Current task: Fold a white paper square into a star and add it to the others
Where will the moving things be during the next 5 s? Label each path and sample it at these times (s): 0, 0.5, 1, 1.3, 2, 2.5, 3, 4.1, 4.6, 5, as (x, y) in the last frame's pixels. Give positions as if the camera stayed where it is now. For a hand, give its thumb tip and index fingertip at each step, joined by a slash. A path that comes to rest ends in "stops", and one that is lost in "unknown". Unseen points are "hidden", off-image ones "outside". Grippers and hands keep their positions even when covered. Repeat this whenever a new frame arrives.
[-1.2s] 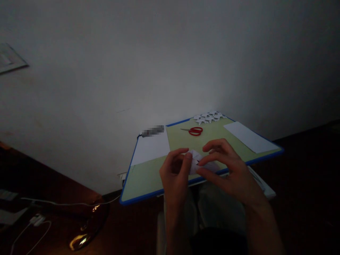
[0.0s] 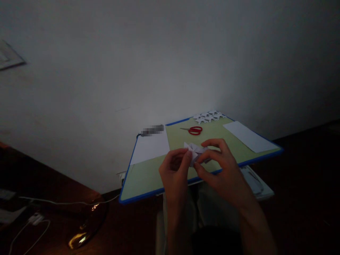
folded white paper: (195, 153) (195, 152) (196, 152) (196, 152) (201, 155) (202, 154) (204, 152) (203, 160) (195, 161) (194, 159)
left hand: (191, 152)/(188, 152) (190, 152)/(188, 152) (190, 152)/(188, 153) (190, 152)/(188, 152) (188, 152)/(185, 152) (191, 153)/(188, 152) (194, 153)/(186, 149) (199, 162)/(187, 149) (189, 153)/(184, 149) (190, 152)/(191, 158)
right hand: (196, 163)/(197, 166) (197, 161)/(200, 160) (198, 162)/(202, 159) (198, 161)/(202, 159) (194, 161)/(198, 142) (195, 160)/(197, 143) (198, 158)/(199, 142) (211, 154)/(205, 142) (202, 160)/(197, 151) (200, 163)/(200, 162)

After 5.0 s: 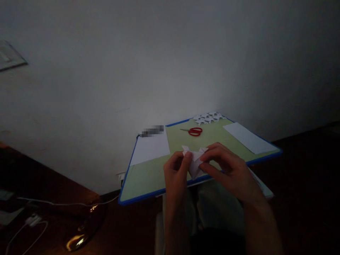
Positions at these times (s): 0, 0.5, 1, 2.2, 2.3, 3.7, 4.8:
folded white paper: (195, 160) (195, 164) (192, 167) (192, 170) (192, 171) (194, 174) (196, 159)
left hand: (191, 152)/(192, 159) (192, 155)/(192, 159) (189, 152)/(190, 157) (192, 155)/(188, 154) (192, 155)/(188, 155) (194, 158)/(193, 159) (192, 154)/(179, 143)
right hand: (201, 164)/(201, 162) (202, 169)/(204, 172) (199, 165)/(197, 159) (205, 168)/(195, 165) (205, 167)/(197, 165) (204, 172)/(201, 173) (199, 164)/(199, 141)

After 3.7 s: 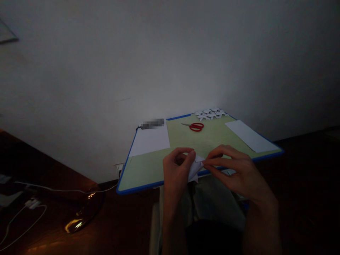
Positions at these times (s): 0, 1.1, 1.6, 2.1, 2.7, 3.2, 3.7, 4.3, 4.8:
folded white paper: (195, 167) (199, 152) (201, 150) (204, 153) (203, 153) (204, 153) (200, 153) (200, 145) (197, 143)
left hand: (196, 152)/(195, 153) (196, 147)/(182, 135) (200, 148)/(192, 145) (201, 154)/(196, 154) (197, 153)/(193, 153) (193, 150)/(190, 149) (190, 149)/(189, 152) (197, 147)/(193, 150) (198, 147)/(194, 148)
right hand: (206, 166)/(203, 167) (202, 158)/(204, 134) (203, 153)/(207, 136) (207, 154)/(213, 155) (212, 150)/(215, 154) (212, 148)/(216, 150) (212, 147)/(212, 153) (205, 147)/(205, 142) (201, 149)/(203, 155)

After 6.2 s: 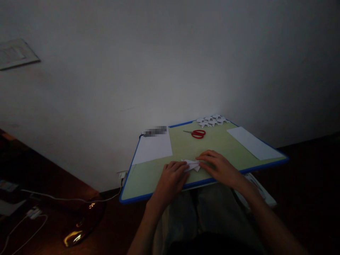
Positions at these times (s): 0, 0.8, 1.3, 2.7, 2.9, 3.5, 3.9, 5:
left hand: (187, 174)/(190, 167) (189, 173)/(191, 166) (189, 180)/(191, 168) (187, 188)/(192, 172) (190, 192)/(193, 172) (184, 184)/(191, 173) (190, 170)/(185, 160) (184, 183)/(190, 173)
right hand: (200, 163)/(195, 159) (201, 164)/(197, 159) (201, 180)/(192, 169) (204, 184)/(191, 172) (199, 189)/(190, 174) (204, 187)/(190, 172) (198, 167)/(191, 159) (206, 178)/(193, 169)

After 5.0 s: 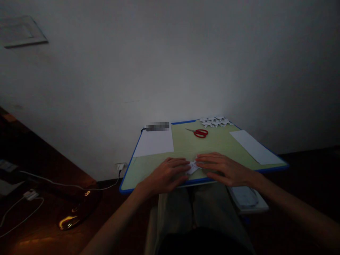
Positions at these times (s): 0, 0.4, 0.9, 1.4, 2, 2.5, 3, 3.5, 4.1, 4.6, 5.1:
folded white paper: (192, 166) (192, 168) (191, 169) (192, 169) (192, 169) (192, 168) (191, 154) (190, 159) (191, 159) (189, 155) (191, 172)
left hand: (186, 178)/(192, 169) (188, 186)/(196, 173) (191, 190)/(195, 174) (184, 191)/(195, 172) (187, 192)/(196, 174) (190, 182)/(192, 164) (187, 159)/(187, 162) (183, 167)/(187, 159) (181, 163)/(187, 161) (181, 162)/(185, 151) (181, 165)/(187, 168)
right hand: (207, 176)/(195, 166) (207, 179)/(193, 171) (203, 177)/(193, 169) (205, 182)/(193, 170) (206, 179)/(193, 170) (203, 171)/(195, 167) (198, 152)/(192, 143) (190, 155)/(185, 148) (193, 170)/(188, 157) (194, 162)/(192, 144) (203, 171)/(190, 162)

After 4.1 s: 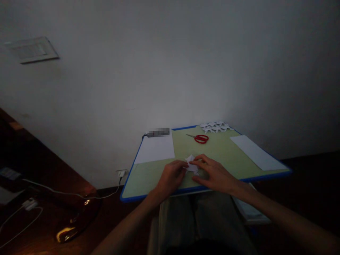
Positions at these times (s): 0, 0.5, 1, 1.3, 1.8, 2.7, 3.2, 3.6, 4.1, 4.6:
folded white paper: (192, 165) (190, 161) (192, 179) (195, 179) (192, 174) (191, 179) stops
left hand: (183, 170)/(189, 167) (182, 169)/(186, 157) (182, 172)/(189, 175) (186, 173)/(192, 175) (191, 174)/(187, 165) (187, 177)/(188, 174) (186, 187)/(189, 181) (185, 188)/(191, 183) (190, 193)/(193, 183) (186, 200)/(191, 183)
right hand: (195, 177)/(189, 163) (195, 169)/(192, 150) (205, 177)/(192, 168) (194, 178)/(190, 170) (191, 171)/(190, 170) (195, 174)/(190, 174) (196, 187)/(189, 180) (197, 191)/(188, 182) (194, 190)/(190, 186) (197, 196)/(188, 182)

